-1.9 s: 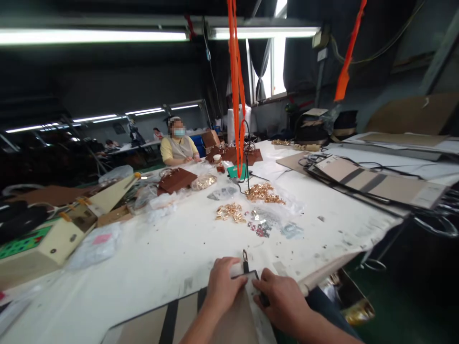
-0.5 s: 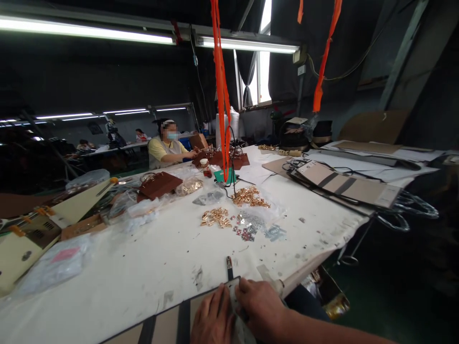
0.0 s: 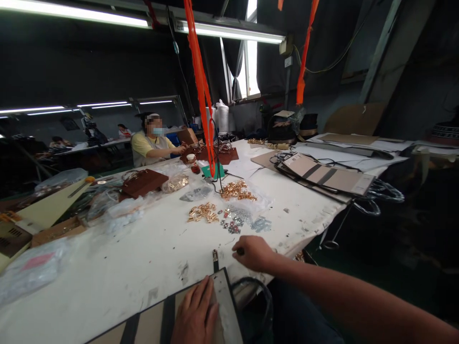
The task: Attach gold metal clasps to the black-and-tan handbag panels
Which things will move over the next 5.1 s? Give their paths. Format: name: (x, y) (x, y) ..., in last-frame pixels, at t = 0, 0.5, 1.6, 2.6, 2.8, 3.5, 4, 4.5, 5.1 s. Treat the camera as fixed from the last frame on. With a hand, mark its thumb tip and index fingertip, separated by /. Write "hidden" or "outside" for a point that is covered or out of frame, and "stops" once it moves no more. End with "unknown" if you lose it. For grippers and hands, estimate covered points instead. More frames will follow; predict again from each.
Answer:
black-and-tan handbag panel: (159, 323) (144, 343) outside outside outside outside outside outside outside
wooden-handled metal hand tool: (240, 251) (241, 219) (232, 229) (256, 324) (256, 325) (253, 322) (254, 322) (256, 322) (250, 319)
square metal backing washer: hidden hidden (224, 232) (229, 327) (229, 329) (227, 326) (230, 327) stops
left hand: (212, 304)/(214, 281) (210, 308)/(213, 284) (219, 323)/(216, 293) (219, 308)/(218, 284) (218, 307)/(217, 284) (220, 307)/(218, 284) (220, 307)/(219, 283) (227, 322)/(219, 286) (225, 322)/(220, 283)
right hand: (237, 256)/(235, 254) (240, 224)/(238, 222) (227, 241)/(225, 239) (230, 325)/(232, 322) (229, 325)/(233, 322) (232, 323)/(233, 323) (232, 322)/(234, 321) (230, 322)/(234, 322) (237, 330)/(235, 332)

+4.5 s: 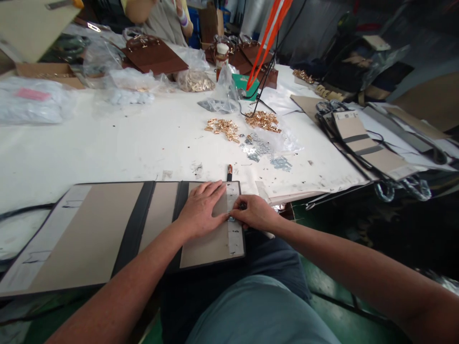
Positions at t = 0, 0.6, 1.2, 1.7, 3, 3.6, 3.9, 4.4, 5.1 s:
black-and-tan handbag panel: (135, 229) (137, 229) (139, 226) (141, 225) (151, 213) (163, 190) (167, 190) (154, 195) (129, 231)
wooden-handled metal hand tool: (255, 221) (249, 218) (241, 223) (241, 222) (258, 203) (279, 160) (285, 151) (279, 151) (232, 176)
left hand: (227, 213)/(227, 188) (225, 212)/(227, 187) (225, 211)/(228, 186) (225, 212)/(229, 187) (222, 208)/(226, 184) (215, 206)/(223, 183) (213, 208)/(220, 184) (216, 215)/(219, 187) (223, 216)/(222, 185)
right hand: (232, 214)/(235, 215) (235, 220)/(233, 220) (235, 219)/(235, 219) (236, 220)/(235, 220) (248, 199)/(248, 202) (275, 164)/(275, 166) (281, 157)/(282, 156) (275, 157)/(277, 157) (229, 190)/(231, 190)

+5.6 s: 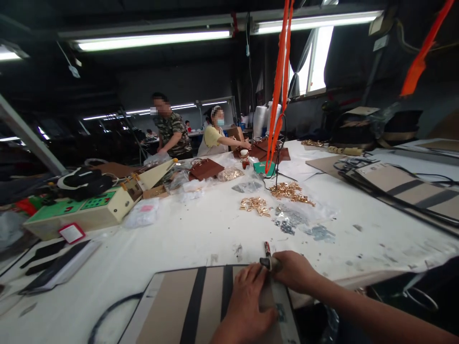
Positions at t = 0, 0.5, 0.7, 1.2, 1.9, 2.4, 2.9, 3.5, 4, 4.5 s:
black-and-tan handbag panel: (204, 308) (204, 302) (207, 312) (198, 316) (198, 315) (199, 322) (197, 319) (200, 320) (203, 320) (204, 317)
wooden-handled metal hand tool: (270, 263) (271, 264) (279, 250) (286, 253) (275, 254) (259, 252) (271, 247) (275, 258) (281, 261) (296, 279)
left hand: (277, 318)/(268, 270) (276, 319)/(268, 269) (276, 313)/(269, 267) (277, 307)/(272, 266) (278, 306)/(272, 266) (279, 307)/(271, 269) (280, 307)/(269, 265) (278, 304)/(270, 265) outside/(292, 321) outside/(291, 313)
right hand: (276, 272)/(276, 273) (276, 271)/(277, 272) (274, 264)/(280, 262) (280, 231)/(289, 246) (274, 237)/(282, 253) (245, 243)/(262, 256) (263, 237)/(275, 253) (262, 244)/(275, 257) (268, 241)/(280, 256) (292, 250)/(299, 267)

